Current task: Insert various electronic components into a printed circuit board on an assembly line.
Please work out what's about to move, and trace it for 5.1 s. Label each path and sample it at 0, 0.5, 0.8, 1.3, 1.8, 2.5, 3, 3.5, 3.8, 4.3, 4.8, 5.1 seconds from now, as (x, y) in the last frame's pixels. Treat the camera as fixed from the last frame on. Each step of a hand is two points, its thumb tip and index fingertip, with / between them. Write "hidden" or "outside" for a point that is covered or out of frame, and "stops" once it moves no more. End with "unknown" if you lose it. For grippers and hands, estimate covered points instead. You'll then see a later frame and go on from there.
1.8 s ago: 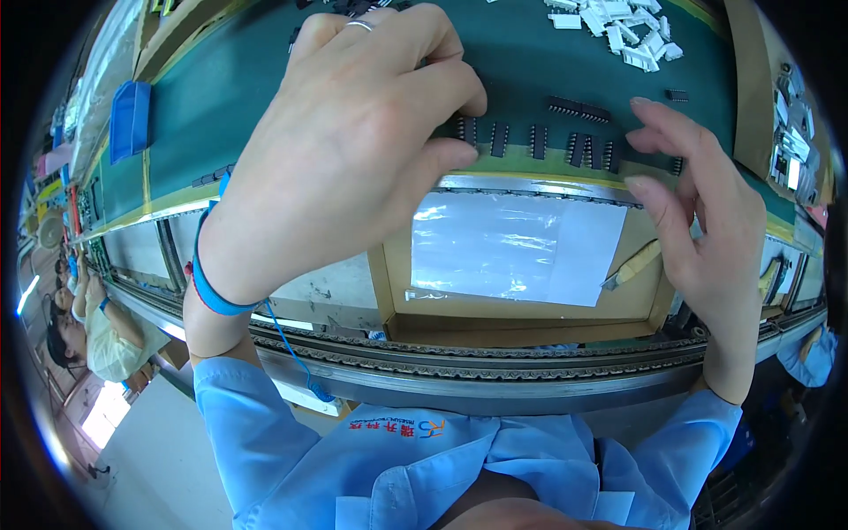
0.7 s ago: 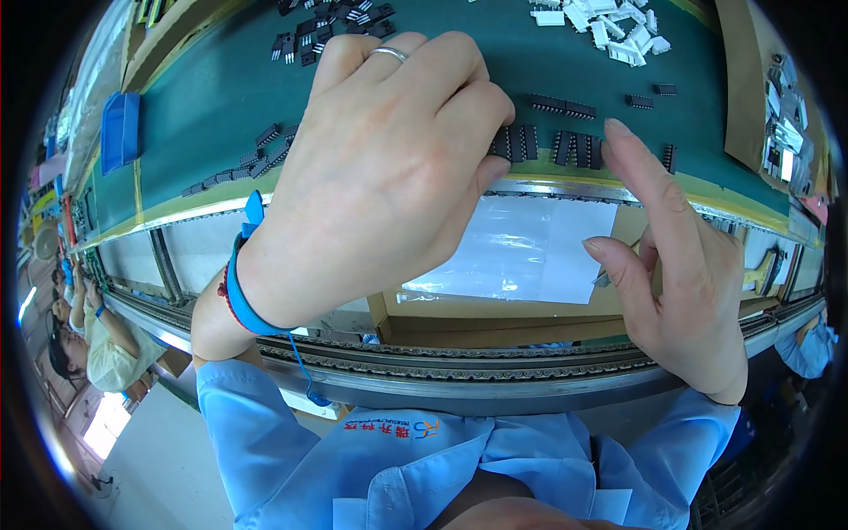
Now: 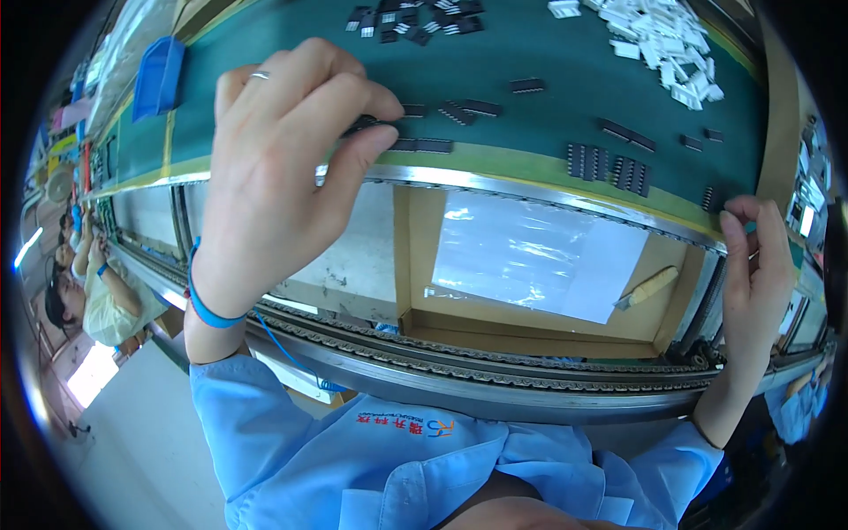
black IC chip: (710, 197) (703, 193) (707, 197) (697, 180) (694, 172) (675, 188) (679, 186) (663, 191) (651, 184) hidden hidden hidden
black IC chip: hidden (438, 136) (447, 139) (451, 129) (532, 156) (550, 146) (558, 152) (558, 152) (558, 152) hidden hidden hidden
black IC chip: (481, 107) (481, 107) (481, 107) (481, 107) (481, 107) (481, 107) (481, 107) (491, 87) (492, 116) (498, 136) (476, 148) (518, 138)
black IC chip: (690, 142) (690, 142) (690, 142) (690, 142) (690, 142) (690, 142) (690, 142) (690, 142) (690, 142) (695, 161) (698, 181) (700, 192)
left hand: (371, 139)/(374, 111) (411, 151)/(408, 130) (413, 163)/(409, 133) (415, 152)/(450, 111) (495, 177)/(526, 137) (510, 169)/(538, 128) (447, 78)/(455, 38) (470, 95)/(481, 71) (467, 121)/(479, 101) (450, 144)/(494, 109) (449, 162)/(460, 134) (498, 153)/(504, 120)
right hand: (731, 217)/(732, 209) (710, 218)/(714, 182) (706, 216)/(714, 185) (704, 204)/(708, 170) (700, 197)/(700, 163) (684, 212)/(688, 165) (685, 205)/(691, 175) (663, 206)/(671, 175) (691, 177)/(698, 140) (661, 161)/(681, 162) (649, 167)/(661, 150) (689, 210)/(706, 173)

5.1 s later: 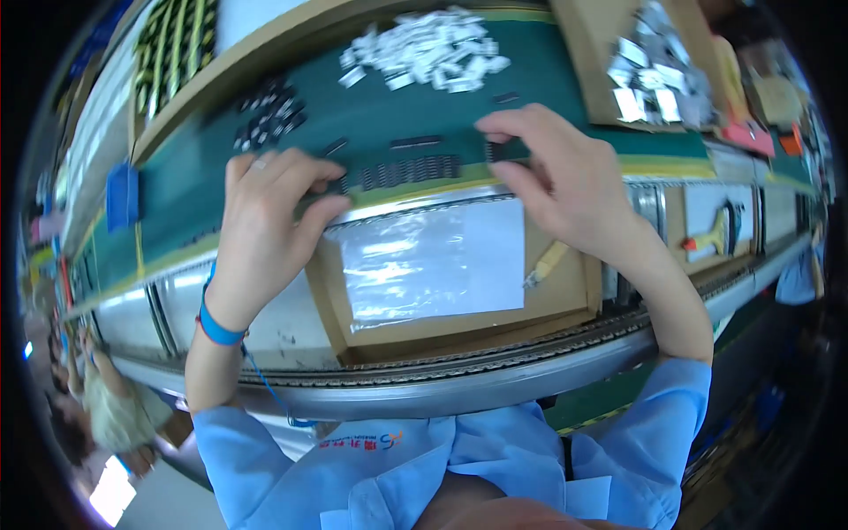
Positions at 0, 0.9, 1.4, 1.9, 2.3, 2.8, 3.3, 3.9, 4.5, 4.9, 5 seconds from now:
black IC chip: (492, 151) (474, 167) (474, 167) (474, 167) (474, 167) (474, 167) (474, 167) (474, 167) hidden hidden hidden
black IC chip: (335, 146) (322, 155) (317, 164) (317, 189) hidden hidden hidden hidden hidden hidden hidden
black IC chip: (429, 139) (429, 139) (429, 144) (477, 134) (503, 170) (507, 164) (505, 162) (490, 170) (490, 168) hidden hidden
black IC chip: (404, 143) (404, 143) (404, 143) (404, 143) (405, 147) (341, 145) (313, 200) (336, 195) (344, 189) stops
black IC chip: (506, 97) (506, 97) (506, 97) (506, 97) (506, 97) (506, 97) (506, 97) (506, 97) (506, 97) (519, 108) (517, 122)
left hand: (336, 201)/(331, 178) (312, 166)/(328, 142) (316, 177)/(324, 150) (316, 190)/(326, 153) (397, 150)/(407, 121) (319, 167)/(349, 129) (297, 214)/(307, 164) (318, 216)/(321, 181) (280, 201)/(279, 164) (270, 199)/(268, 183) (274, 200)/(271, 185)
right hand: (504, 171)/(491, 134) (493, 123)/(472, 104) (459, 130)/(439, 123) (504, 131)/(488, 122) (522, 171)/(508, 153) (508, 184)/(507, 156) (520, 175)/(496, 144) (508, 183)/(478, 138) (522, 117)/(503, 88) (530, 115)/(520, 101) (532, 132)/(520, 111)

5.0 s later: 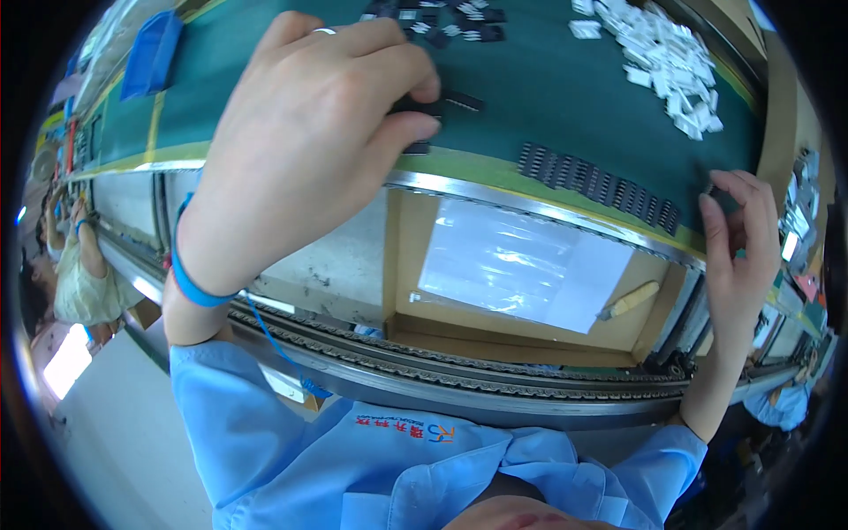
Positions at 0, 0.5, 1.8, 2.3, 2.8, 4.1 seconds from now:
black IC chip: (709, 189) (680, 223) (682, 221) hidden hidden hidden
black IC chip: hidden hidden (378, 131) (413, 134) (447, 126) (521, 157)
left hand: (404, 115)/(414, 93) (464, 141)/(494, 115) (381, 153)/(378, 116) (391, 147)/(400, 104) (454, 129)/(472, 101) (473, 175)/(488, 128)
right hand: (710, 203)/(714, 180) (678, 240)/(695, 198) (698, 234)/(720, 186) (500, 106)/(460, 66) (683, 141)/(678, 124) (694, 247)/(716, 194)

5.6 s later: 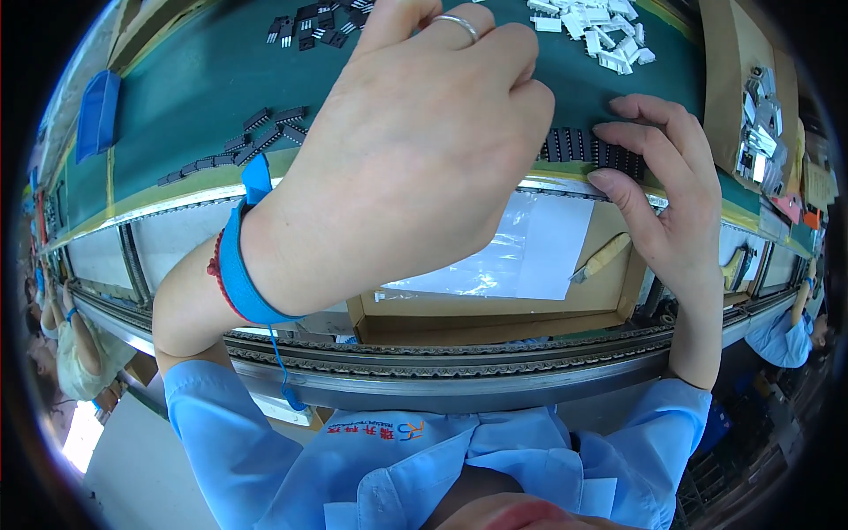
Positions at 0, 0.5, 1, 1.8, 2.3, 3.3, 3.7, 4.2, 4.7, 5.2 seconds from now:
black IC chip: hidden hidden (295, 138) (295, 138) (358, 122) (395, 124) stops
black IC chip: hidden hidden hidden hidden hidden hidden (299, 108) (299, 108) (313, 106) (365, 122)
left hand: (497, 147)/(533, 118) (480, 110)/(501, 69) (228, 127)/(217, 95) (290, 139)/(316, 85) (347, 151)/(365, 114) (365, 147)/(380, 101) (272, 121)/(270, 102) (269, 93)/(279, 66) (289, 123)/(312, 88) (337, 141)/(352, 85)
right hand: (601, 178)/(611, 135) (589, 182)/(600, 117) (626, 192)/(636, 133) (648, 239)/(663, 192) (654, 238)/(667, 190) (658, 238)/(674, 186) (663, 234)/(677, 184) unknown

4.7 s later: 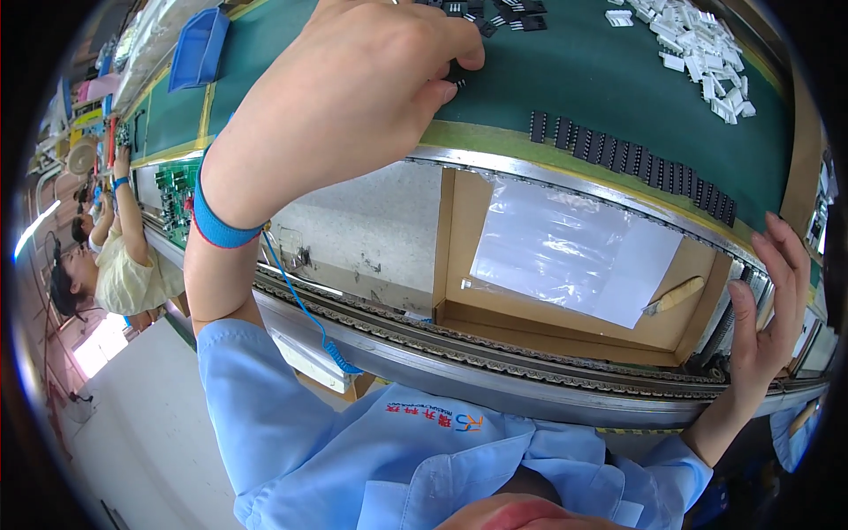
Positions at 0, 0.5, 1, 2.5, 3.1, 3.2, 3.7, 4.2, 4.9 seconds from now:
black IC chip: (457, 85) (506, 113) (518, 124) (526, 125) hidden hidden hidden hidden hidden
black IC chip: hidden hidden hidden (460, 109) (506, 122) stops
black IC chip: hidden hidden hidden hidden (379, 114) (377, 114) (426, 108) (485, 123) (485, 123)
left hand: (430, 95)/(457, 68) (474, 124)/(500, 75) (484, 141)/(499, 96) (436, 130)/(456, 91) (346, 113)/(372, 77) (344, 120)/(379, 91) (401, 119)/(422, 90) (411, 103)/(419, 61) (366, 86)/(366, 59)

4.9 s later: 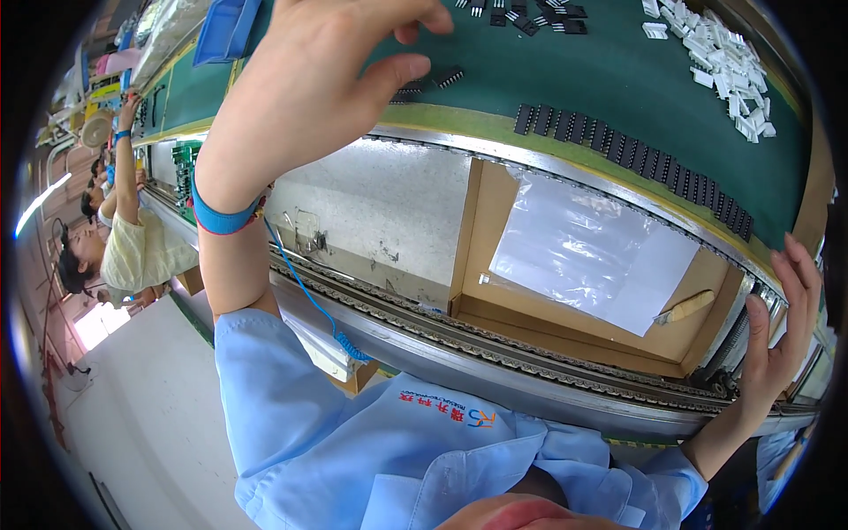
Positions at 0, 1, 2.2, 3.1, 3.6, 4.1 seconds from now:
black IC chip: (449, 77) (515, 111) (519, 111) (519, 111) hidden hidden
black IC chip: hidden hidden (472, 94) (501, 105) (509, 108) (509, 108)
left hand: (423, 66)/(426, 41) (490, 130)/(496, 88) (433, 74)/(437, 54) (483, 116)/(497, 86) (400, 89)/(416, 51) (395, 104)/(396, 59)

